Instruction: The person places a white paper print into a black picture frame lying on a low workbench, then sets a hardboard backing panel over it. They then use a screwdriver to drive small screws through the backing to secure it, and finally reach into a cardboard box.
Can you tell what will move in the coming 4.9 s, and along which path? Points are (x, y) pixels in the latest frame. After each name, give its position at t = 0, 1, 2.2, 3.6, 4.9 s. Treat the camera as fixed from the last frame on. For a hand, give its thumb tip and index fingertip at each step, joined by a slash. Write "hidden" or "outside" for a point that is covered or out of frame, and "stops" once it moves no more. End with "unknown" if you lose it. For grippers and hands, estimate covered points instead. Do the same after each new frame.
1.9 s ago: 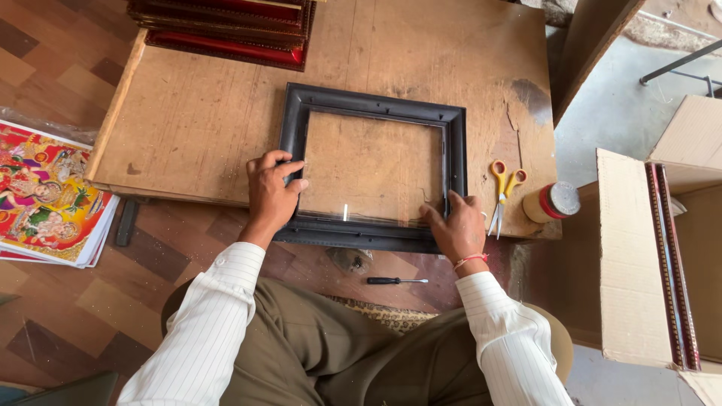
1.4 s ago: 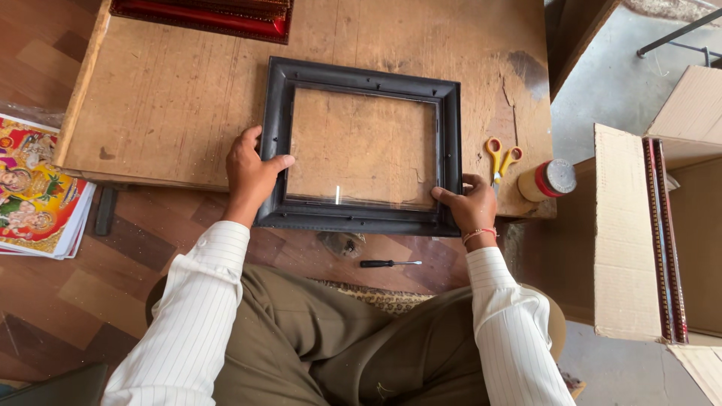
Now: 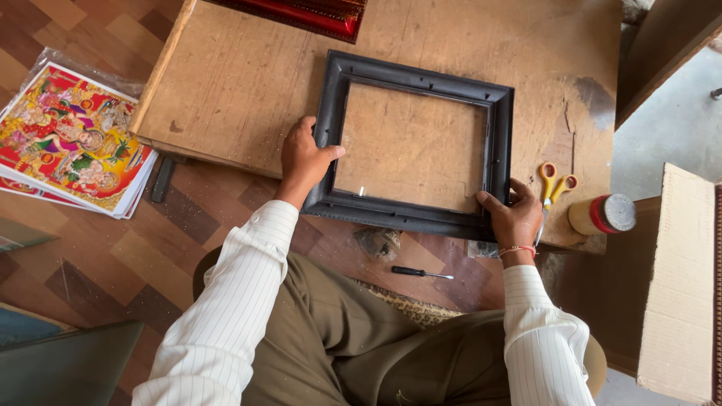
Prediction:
black picture frame with red and gold front: (412, 148) (416, 149) (425, 167) (400, 125) (435, 245)
left hand: (340, 150)/(312, 119) (348, 157)/(311, 111) (340, 154)/(311, 118) (336, 148)/(303, 117) (334, 189)/(297, 152)
right hand: (480, 196)/(513, 182) (470, 210)/(489, 185) (494, 218)/(524, 191) (449, 120)/(504, 83) (480, 312)/(534, 251)

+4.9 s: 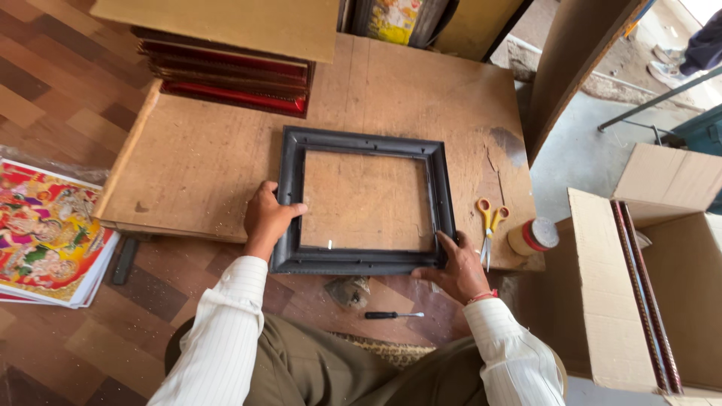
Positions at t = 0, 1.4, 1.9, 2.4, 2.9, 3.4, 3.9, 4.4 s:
black picture frame with red and gold front: (364, 201) (384, 349) stops
colorful paper print with white back: (43, 228) (43, 228) (67, 246) (43, 237) (76, 167) (551, 254) outside outside
left hand: (304, 208)/(274, 186) (83, 370)/(38, 351) (83, 364)/(83, 355) outside (27, 332)/(31, 330) outside outside outside
right hand: (415, 277)/(443, 231) (430, 313)/(434, 298) (453, 323)/(458, 308) (438, 331)/(442, 315) (386, 381)/(407, 377) outside outside outside

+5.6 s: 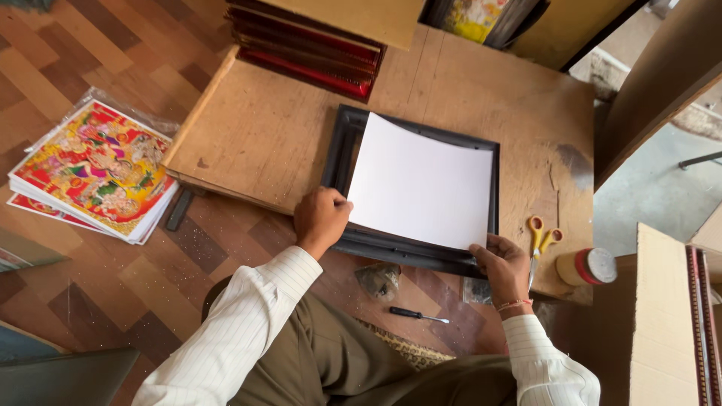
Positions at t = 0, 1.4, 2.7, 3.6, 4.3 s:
colorful paper print with white back: (422, 184) (409, 194) stops
left hand: (350, 205)/(343, 210) (342, 202)/(313, 170) stops
right hand: (474, 246)/(481, 237) (474, 244)/(495, 233) stops

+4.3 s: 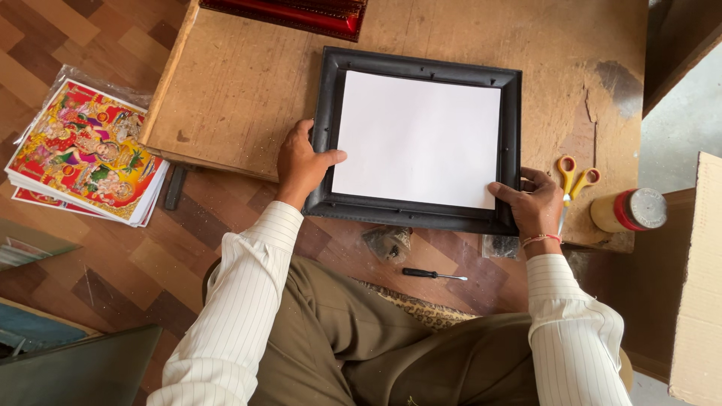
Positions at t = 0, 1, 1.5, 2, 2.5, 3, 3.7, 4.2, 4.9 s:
black picture frame with red and gold front: (415, 140) (413, 141) (414, 138) (411, 139) (412, 139) (412, 138) (412, 137) (401, 130) (401, 130)
colorful paper print with white back: (417, 140) (415, 141) (415, 137) (412, 138) (413, 139) (414, 138) (413, 137) (401, 127) (401, 127)
left hand: (343, 155)/(310, 121) (342, 154)/(308, 122) (334, 142)/(310, 124) (332, 152)/(310, 128) (335, 152)/(308, 125) (336, 151)/(309, 127) (334, 142)/(311, 126) (292, 98)/(287, 98) (262, 92)/(263, 91)
right hand: (492, 187)/(516, 172) (490, 186)/(516, 171) (497, 177)/(521, 166) (490, 184)/(515, 167) (490, 184)/(514, 168) (491, 185)/(514, 168) (503, 175)/(528, 163) outside outside

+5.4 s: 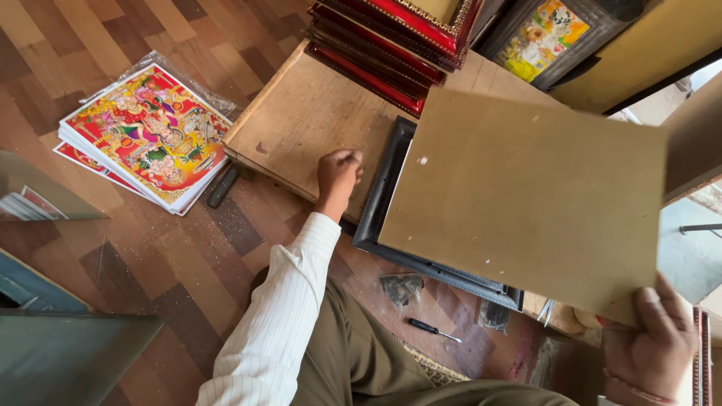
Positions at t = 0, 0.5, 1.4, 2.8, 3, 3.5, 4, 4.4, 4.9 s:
black picture frame with red and gold front: (381, 209) (381, 209) (381, 209) (450, 205) (450, 204) (535, 211) outside outside outside
brown hardboard backing panel: (528, 197) (486, 210) (473, 206) (442, 207) (441, 207) (511, 201) hidden hidden hidden
left hand: (359, 155)/(363, 154) (376, 170)/(376, 167) (380, 179)/(376, 169) (372, 184)/(365, 168) (372, 184)/(366, 171) (395, 193)/(386, 171) (398, 342)/(393, 345) (398, 355)/(401, 373) (364, 355)/(353, 340)
right hand: (648, 287)/(638, 264) (587, 284)/(586, 260) (564, 280)/(563, 258) (503, 248)/(521, 247) (500, 246)/(513, 245) (557, 279)/(571, 271) outside outside outside

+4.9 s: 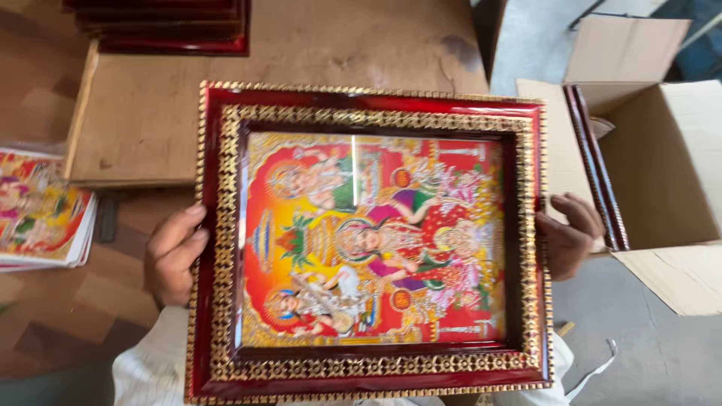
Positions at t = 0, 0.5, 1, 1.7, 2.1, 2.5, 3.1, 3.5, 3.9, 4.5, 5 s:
black picture frame with red and gold front: (371, 240) (361, 245) (350, 116) (316, 100) (318, 102) hidden hidden hidden hidden hidden hidden
brown hardboard backing panel: hidden hidden (350, 115) (315, 99) stops
small black-handled screwdriver: (372, 227) (372, 227) (372, 227) (372, 227) (372, 227) (372, 227) (386, 220) (379, 214) (348, 219) stops
left hand: (219, 242)/(199, 235) (204, 258)/(181, 252) (233, 156)/(205, 143) (253, 117)/(233, 110) (316, 153)/(321, 134) (324, 167)/(328, 140) (313, 150)/(322, 139) (311, 155)/(321, 140) (318, 149)/(320, 142) (313, 151)/(312, 146) (313, 159)/(312, 155)
right hand: (527, 212)/(547, 212) (521, 217)/(546, 213) (458, 158)/(473, 140) (386, 105)/(397, 98) (388, 107)/(398, 101) (387, 106)/(399, 94) (343, 231)/(342, 230) (337, 227)/(339, 226) (345, 163)/(342, 158) (323, 152)/(324, 141) (356, 174)/(350, 157)

